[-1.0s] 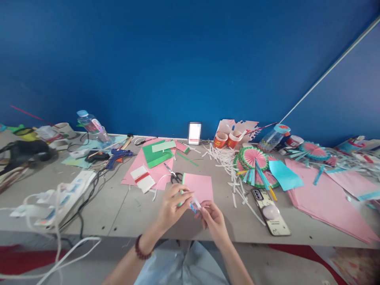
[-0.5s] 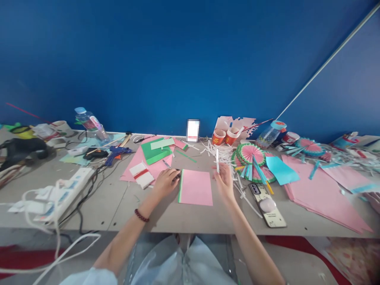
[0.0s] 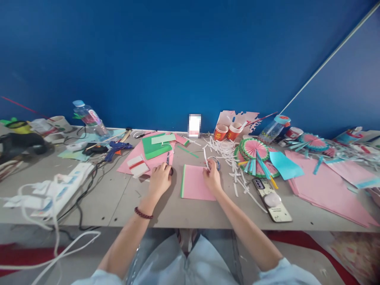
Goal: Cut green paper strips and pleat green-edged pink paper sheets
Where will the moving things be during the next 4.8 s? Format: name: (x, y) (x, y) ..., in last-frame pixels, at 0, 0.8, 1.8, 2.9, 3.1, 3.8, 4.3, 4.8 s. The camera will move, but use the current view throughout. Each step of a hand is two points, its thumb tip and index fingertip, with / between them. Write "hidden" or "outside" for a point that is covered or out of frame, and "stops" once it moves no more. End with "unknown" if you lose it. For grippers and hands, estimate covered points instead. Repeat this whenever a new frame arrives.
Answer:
pink paper sheet with green edge: (198, 182) (198, 182) (198, 182) (201, 183) (201, 184) (206, 181) (207, 180) (210, 186)
black-handled scissors: (169, 164) (174, 161) (159, 164) stops
left hand: (168, 175)/(173, 170) (173, 167)/(176, 165) (185, 180)/(188, 175) (195, 185)/(197, 182) (199, 182)/(200, 177) (198, 183)/(198, 175) (197, 184)/(199, 175) (198, 189)/(199, 181)
right hand: (207, 171)/(207, 161) (205, 171)/(207, 160) (204, 171)/(206, 160) (208, 167)/(210, 160) (212, 165)/(214, 162) (211, 165)/(210, 165) (202, 164)/(203, 164) (199, 166)/(199, 164)

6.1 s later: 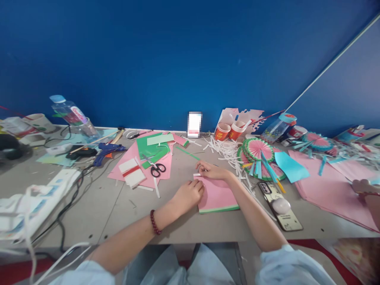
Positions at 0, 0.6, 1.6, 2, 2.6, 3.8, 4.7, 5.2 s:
left hand: (199, 194)/(202, 190) (199, 194)/(203, 190) (199, 194)/(202, 189) (199, 194)/(202, 190) (197, 191)/(197, 187) (193, 187)/(193, 180) (193, 187)/(192, 182) (193, 187)/(193, 185)

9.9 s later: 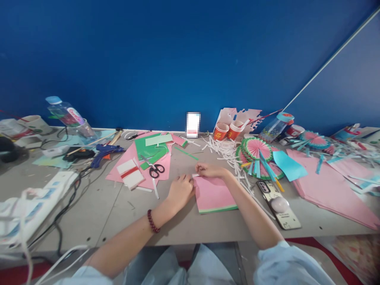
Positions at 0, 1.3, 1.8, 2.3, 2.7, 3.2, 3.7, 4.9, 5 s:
roll of white double-sided tape: (207, 173) (207, 173) (207, 173) (207, 173) (207, 174) (207, 174) (219, 177) stops
left hand: (192, 187)/(192, 184) (192, 188)/(193, 180) (193, 188)/(193, 182) (192, 187)/(192, 182) (196, 191)/(200, 182) stops
right hand: (201, 175)/(197, 173) (200, 175)/(198, 173) (201, 175)/(198, 174) (201, 175)/(198, 174) (200, 174)/(198, 174) (201, 175)/(198, 173) (205, 175)/(204, 176) (206, 175)/(206, 178) (206, 175)/(207, 178)

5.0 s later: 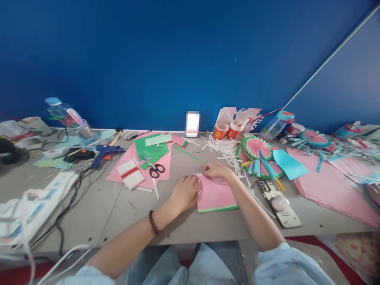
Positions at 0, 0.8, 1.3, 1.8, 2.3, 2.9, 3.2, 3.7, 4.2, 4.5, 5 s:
left hand: (198, 192)/(201, 183) (201, 194)/(202, 178) (203, 194)/(202, 178) (203, 194)/(201, 177) (203, 194)/(201, 178) (202, 194)/(201, 177) (203, 194)/(200, 180) (193, 187)/(202, 180) stops

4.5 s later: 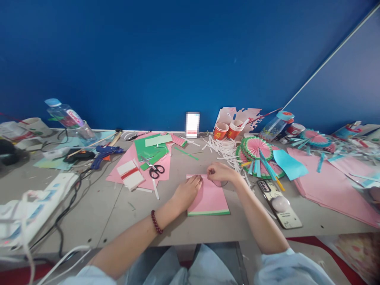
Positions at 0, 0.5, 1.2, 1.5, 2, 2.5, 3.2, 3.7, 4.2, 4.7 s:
roll of white double-sided tape: (220, 181) (223, 182) (223, 183) (223, 183) (220, 181) (215, 177) (214, 172) (216, 171) hidden hidden
right hand: (211, 177)/(209, 178) (212, 177)/(210, 180) (214, 177)/(212, 180) (213, 177)/(211, 179) (210, 176)/(209, 177) (209, 176)/(206, 172) (215, 180)/(212, 181) (212, 171)/(213, 174) stops

